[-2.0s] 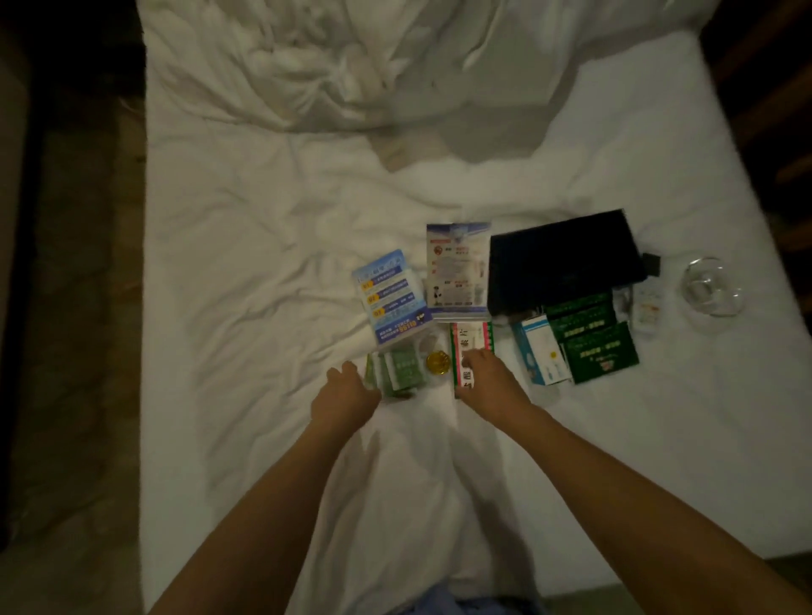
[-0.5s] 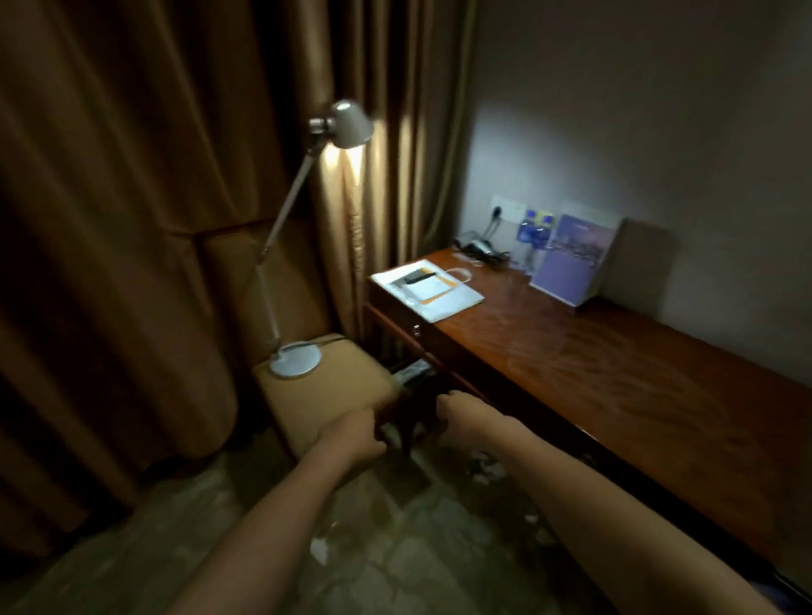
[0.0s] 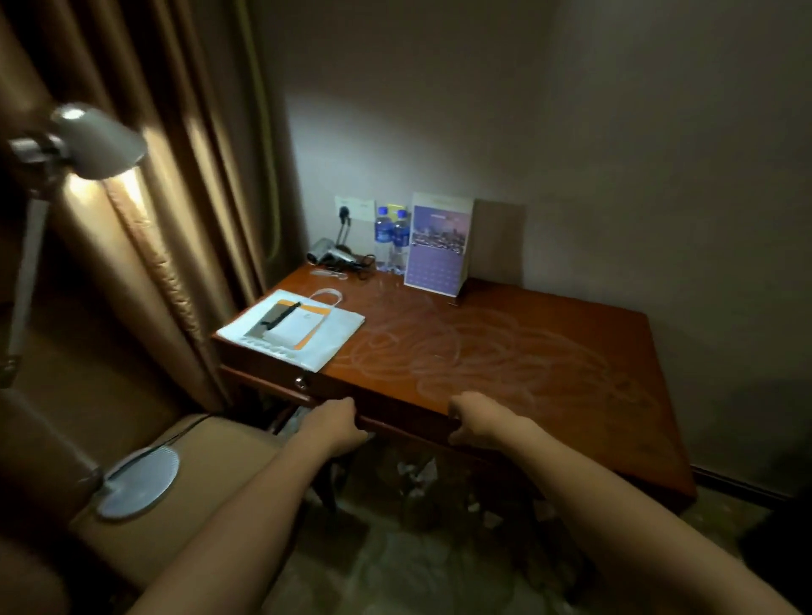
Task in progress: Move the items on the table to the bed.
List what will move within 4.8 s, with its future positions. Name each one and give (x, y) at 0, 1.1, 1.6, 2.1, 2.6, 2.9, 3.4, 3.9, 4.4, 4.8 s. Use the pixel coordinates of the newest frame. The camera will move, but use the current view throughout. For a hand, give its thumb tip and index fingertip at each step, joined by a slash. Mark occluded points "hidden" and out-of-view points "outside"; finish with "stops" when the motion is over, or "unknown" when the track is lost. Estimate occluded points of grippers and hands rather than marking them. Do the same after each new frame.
purple desk calendar: (438, 246) (438, 246) (438, 246) (441, 241) (443, 243) (447, 240) (512, 251) (746, 432) outside hidden
dark pen: hidden (458, 300) (458, 300) (455, 299) (465, 294) (474, 289) (549, 298) outside hidden hidden
left hand: (366, 429)/(354, 415) (416, 288)/(412, 287) unknown
right hand: (450, 433)/(447, 405) (461, 294)/(464, 294) unknown

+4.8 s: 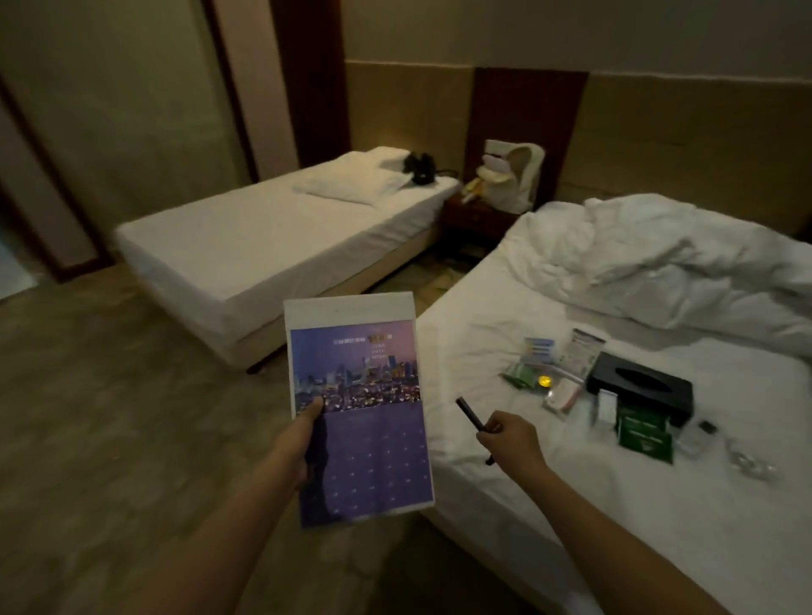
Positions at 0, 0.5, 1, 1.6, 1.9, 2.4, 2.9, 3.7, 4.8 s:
purple desk calendar: (359, 408) (445, 321) (455, 295) (487, 323) (486, 329) stops
dark pen: (477, 426) (515, 345) (515, 310) (519, 342) (512, 339) (506, 319) hidden hidden hidden
left hand: (327, 398)/(339, 425) (426, 310)/(426, 330) (443, 286)/(437, 307) (476, 317)/(468, 329) (470, 326)/(462, 329) (478, 301)/(479, 302) (572, 329)/(586, 331) outside unknown
right hand: (484, 438)/(489, 439) (519, 352)/(519, 352) (514, 316)/(516, 319) (516, 349)/(518, 353) (511, 346)/(513, 347) (527, 333)/(528, 334) (598, 376)/(610, 381) unknown

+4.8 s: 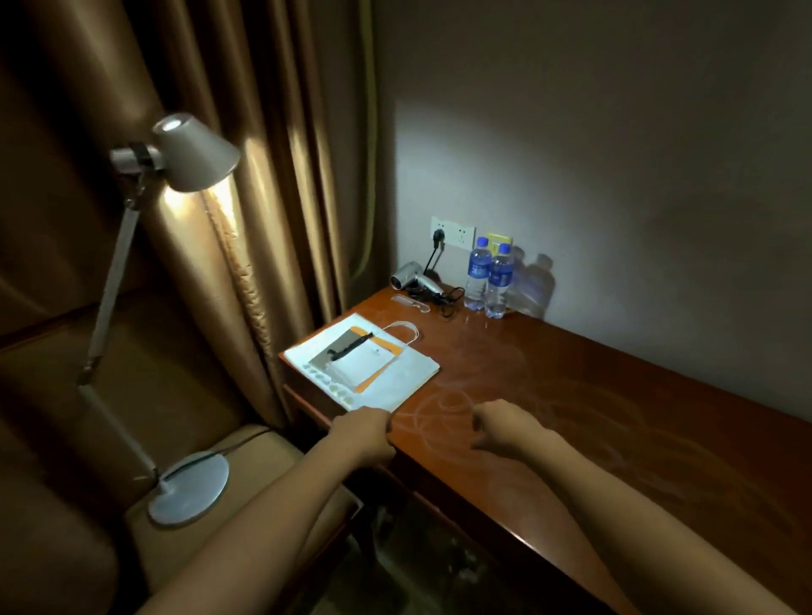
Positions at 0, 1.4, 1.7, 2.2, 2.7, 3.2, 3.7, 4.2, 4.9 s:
water bottle with blue label: (478, 274) (478, 274) (479, 275) (512, 286) (560, 303) outside hidden hidden hidden
water bottle with blue label: (500, 280) (500, 280) (501, 285) (538, 308) (593, 342) outside hidden hidden hidden
left hand: (390, 444)/(387, 432) (467, 289)/(467, 270) (483, 287)/(477, 274) unknown
right hand: (469, 439)/(474, 427) (496, 281)/(504, 280) (486, 297)/(493, 284) unknown

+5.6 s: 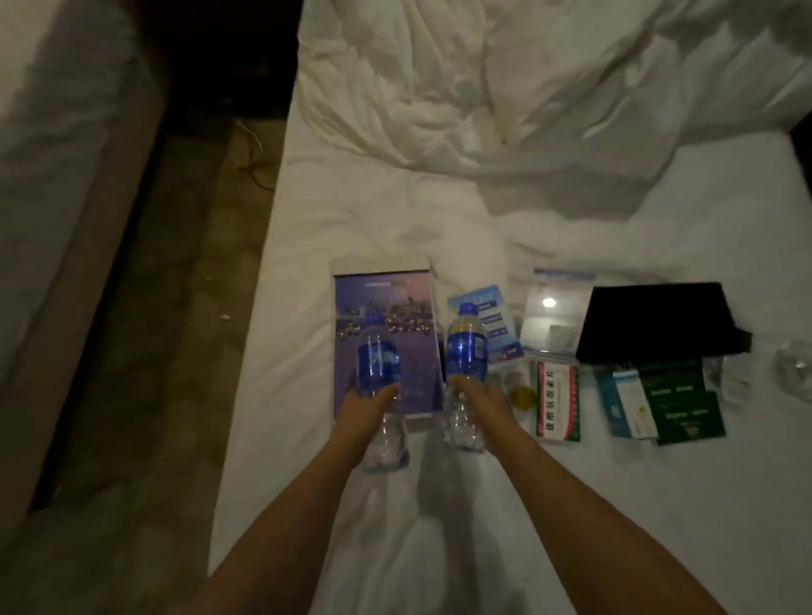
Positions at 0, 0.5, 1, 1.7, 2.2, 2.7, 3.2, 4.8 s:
water bottle with blue label: (379, 387) (402, 346) stops
water bottle with blue label: (466, 375) (448, 357) stops
left hand: (396, 384)/(387, 385) (414, 354)/(402, 357) (406, 390)/(398, 385) outside unknown
right hand: (448, 380)/(455, 381) (425, 363)/(451, 364) (489, 392)/(501, 392) outside unknown

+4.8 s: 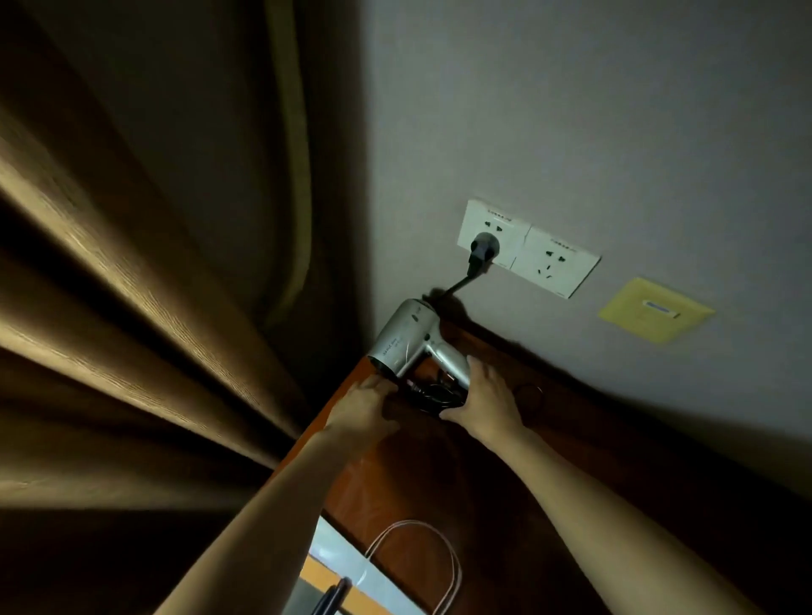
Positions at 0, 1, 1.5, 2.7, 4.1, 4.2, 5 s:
silver hair dryer: (416, 340) (569, 368) outside hidden hidden hidden hidden
clear plastic comb: hidden (474, 451) outside hidden hidden hidden hidden
left hand: (397, 419)/(398, 381) (455, 426)/(456, 422) outside unknown
right hand: (437, 411)/(468, 352) (574, 458)/(606, 452) outside unknown

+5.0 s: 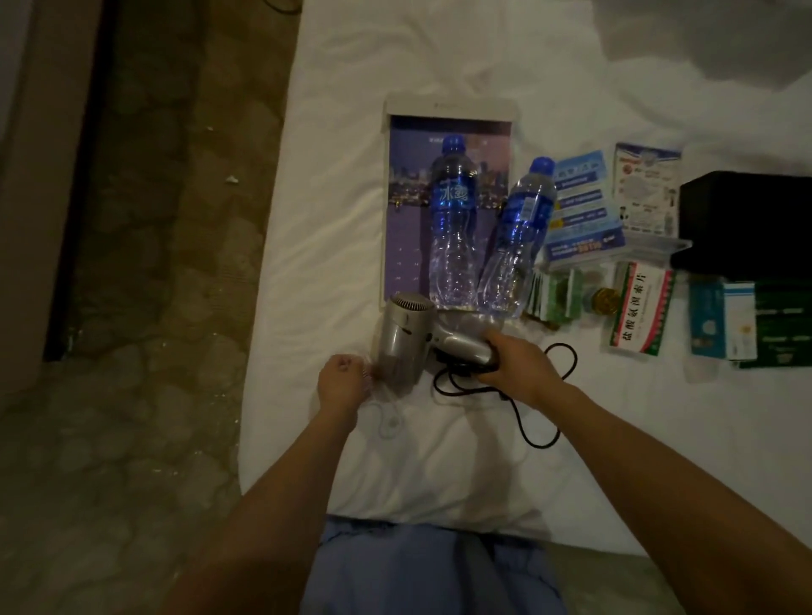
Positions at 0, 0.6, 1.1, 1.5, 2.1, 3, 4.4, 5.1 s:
silver hair dryer: (425, 342) (435, 355) (435, 355) hidden hidden hidden hidden hidden
left hand: (364, 363)/(364, 365) (361, 346)/(358, 329) outside outside outside outside outside outside
right hand: (471, 371)/(476, 335) (531, 393)/(540, 361) outside outside outside outside outside outside

